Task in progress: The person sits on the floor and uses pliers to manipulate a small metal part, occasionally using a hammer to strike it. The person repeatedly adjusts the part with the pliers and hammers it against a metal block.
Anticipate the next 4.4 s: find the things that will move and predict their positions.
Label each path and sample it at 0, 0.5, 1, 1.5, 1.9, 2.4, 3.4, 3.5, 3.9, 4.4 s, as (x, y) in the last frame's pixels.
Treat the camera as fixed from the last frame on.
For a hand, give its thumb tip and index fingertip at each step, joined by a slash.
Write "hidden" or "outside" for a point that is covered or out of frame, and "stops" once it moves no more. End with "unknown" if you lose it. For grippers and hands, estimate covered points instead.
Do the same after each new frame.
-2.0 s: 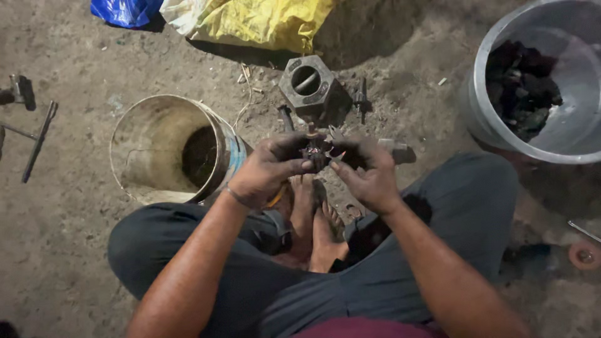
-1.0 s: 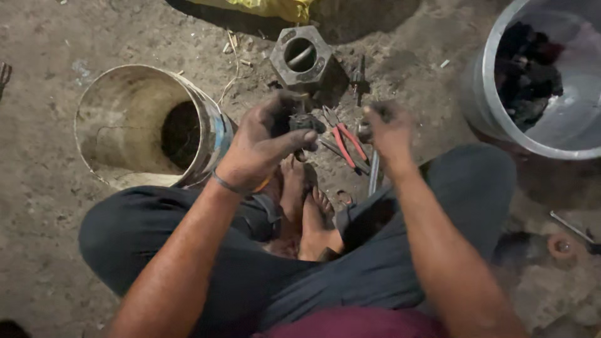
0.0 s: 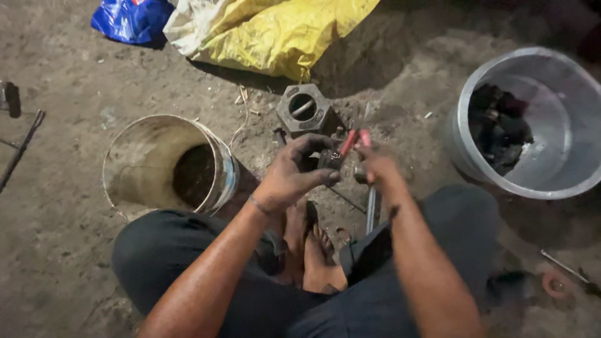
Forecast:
small dark motor armature: (330, 160) (328, 157) (324, 163) (327, 160) (325, 160) (326, 161) (270, 126) (285, 130) (325, 161) (322, 161)
red-handled pliers: (353, 143) (397, 173) (371, 182) (362, 186) (362, 183) (357, 195) (362, 179) (363, 174) hidden hidden
left hand: (336, 175)/(334, 144) (337, 177)/(335, 143) (339, 176)/(332, 135) (338, 174)/(335, 150) (342, 174)/(329, 144) (328, 159)/(333, 146) (283, 125)/(284, 116) (296, 129)/(300, 121) (332, 153)/(336, 143) (337, 161)/(323, 150)
right hand: (358, 145)/(357, 144) (383, 193)/(384, 193) (360, 202)/(361, 195) (359, 204)/(363, 189) (365, 203)/(373, 197) (349, 214)/(347, 213) (358, 199)/(360, 193) (361, 194)/(361, 190) (338, 183)/(336, 174) (339, 187)/(336, 175)

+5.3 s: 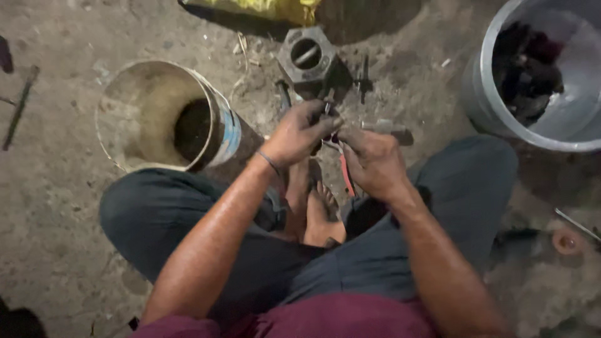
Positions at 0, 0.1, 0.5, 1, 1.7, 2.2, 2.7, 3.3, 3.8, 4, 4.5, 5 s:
small dark motor armature: (322, 116) (322, 116) (289, 94) (298, 88) (310, 94) (320, 106) (319, 102) (319, 102) (321, 103) (319, 104) (317, 103) (308, 120)
red-handled pliers: (346, 169) (346, 169) (346, 169) (346, 169) (343, 157) (391, 129) (370, 137) (362, 139) (355, 147) (354, 147) (353, 141) (371, 134)
left hand: (337, 124)/(331, 124) (336, 123)/(330, 119) (305, 100)/(292, 72) (310, 100)/(308, 68) (314, 99)/(322, 77) (329, 120)/(331, 89) (337, 118)/(322, 80) (338, 122)/(331, 88) (319, 99)/(331, 90) (311, 94)/(327, 90) (327, 114)/(328, 94) (305, 87)/(318, 90)
right hand: (346, 148)/(340, 133) (343, 149)/(336, 137) (360, 135)/(362, 127) (342, 154)/(356, 148) (340, 149)/(350, 144) (379, 143)/(382, 125) (361, 157)/(369, 147) (357, 162)/(359, 152) (353, 170)/(348, 166) (353, 172)/(348, 172) (354, 164)/(356, 151) (364, 156)/(366, 146)

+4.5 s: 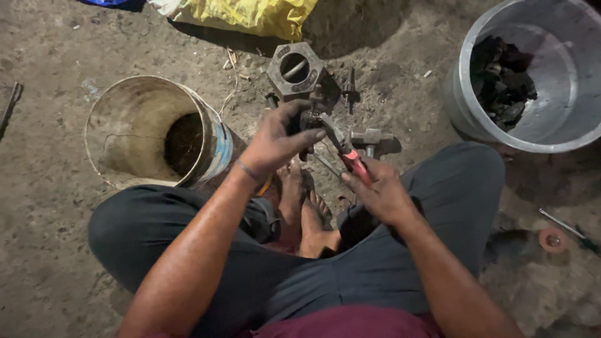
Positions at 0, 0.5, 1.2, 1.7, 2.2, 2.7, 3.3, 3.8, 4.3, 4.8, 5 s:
small dark motor armature: (311, 119) (303, 135) (288, 132) (294, 133) (295, 142) (302, 156) (312, 166) (312, 172) (319, 167) (304, 132) (304, 130)
red-handled pliers: (348, 155) (364, 146) (350, 155) (349, 154) (355, 150) (368, 160) (371, 176) (369, 179) (372, 183) (347, 182) (344, 183)
left hand: (321, 129)/(321, 110) (300, 104)/(312, 106) (264, 110)/(302, 117) (274, 113)/(307, 126) (279, 126)/(311, 124) (281, 141)/(312, 128) (293, 152)/(314, 153) (310, 153)/(327, 157) (320, 146)/(327, 158) (315, 132)/(305, 115) (315, 133)/(301, 115)
right hand: (348, 177)/(349, 164) (357, 169)/(359, 159) (350, 178)/(347, 159) (347, 177)/(344, 160) (346, 173)/(353, 159) (368, 181)/(374, 165) (393, 195)/(381, 170) (392, 199)/(381, 171) (381, 205)/(378, 180) (345, 203)/(344, 194) (337, 210)/(339, 212)

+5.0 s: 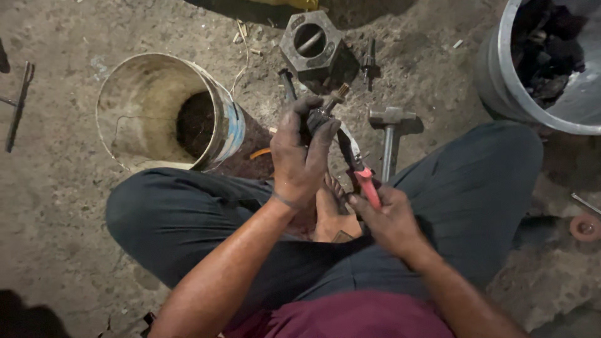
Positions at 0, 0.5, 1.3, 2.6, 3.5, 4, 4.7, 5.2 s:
small dark motor armature: (318, 120) (324, 115) (322, 135) (328, 127) (334, 130) (330, 123) (311, 112) (291, 99)
red-handled pliers: (361, 171) (365, 165) (367, 169) (368, 165) (371, 164) (363, 180) (342, 180) (377, 165)
left hand: (331, 123)/(315, 102) (327, 110)/(330, 104) (308, 105)/(325, 129) (338, 138)/(332, 106) (347, 146)/(330, 108) (318, 114)/(340, 114) (300, 107)/(306, 96) (271, 88)/(289, 95)
right hand: (353, 201)/(355, 202) (354, 192)/(355, 183) (359, 193)/(365, 179) (362, 185)/(365, 170) (367, 186)/(370, 170) (360, 203)/(358, 201) (337, 210)/(344, 217) (372, 186)/(371, 187)

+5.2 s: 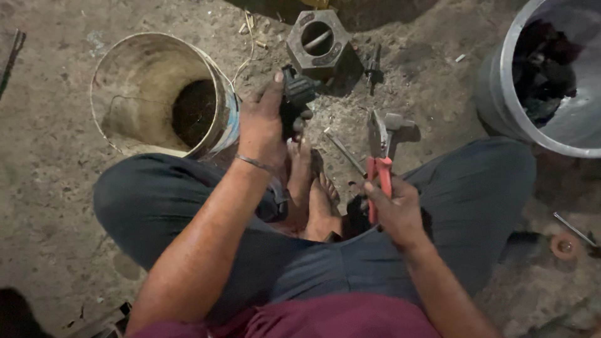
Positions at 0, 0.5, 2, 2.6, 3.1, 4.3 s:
small dark motor armature: (299, 91) (293, 89) (323, 123) (318, 115) (306, 106) (273, 95)
red-handled pliers: (378, 161) (378, 154) (353, 125) stops
left hand: (280, 77)/(297, 87) (275, 76)/(285, 88) (328, 116)/(330, 114) (329, 123)/(305, 107) (299, 99)/(305, 97) (297, 90)/(289, 90)
right hand: (368, 185)/(367, 186) (368, 166)/(372, 163) (352, 137)/(349, 129) (377, 125)/(377, 118) (369, 143)/(370, 123) (335, 155)/(337, 146)

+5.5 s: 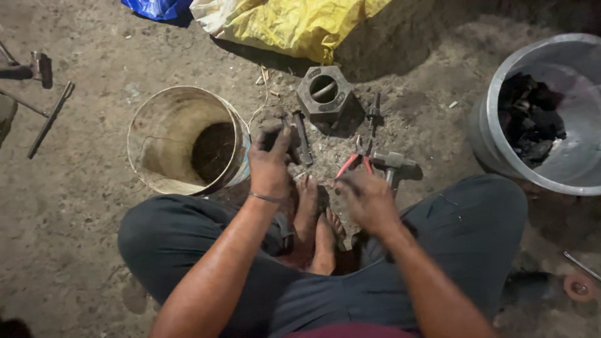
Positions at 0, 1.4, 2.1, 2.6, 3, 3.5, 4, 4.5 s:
small dark motor armature: (271, 138) (331, 173) (331, 190) (339, 203) (325, 196) (333, 181) (350, 182) (307, 148)
left hand: (292, 132)/(291, 129) (338, 181)/(336, 171) (335, 200)/(342, 192) (342, 212)/(351, 205) (331, 199)/(334, 196) (335, 188)/(340, 184) (357, 189)/(365, 164) (318, 148)/(315, 141)
right hand: (342, 186)/(342, 177) (346, 177)/(343, 168) (383, 162)/(379, 155) (363, 181)/(360, 172) (358, 185)/(356, 177) (359, 176)/(357, 171) (368, 167)/(355, 169) (376, 130)/(369, 115)

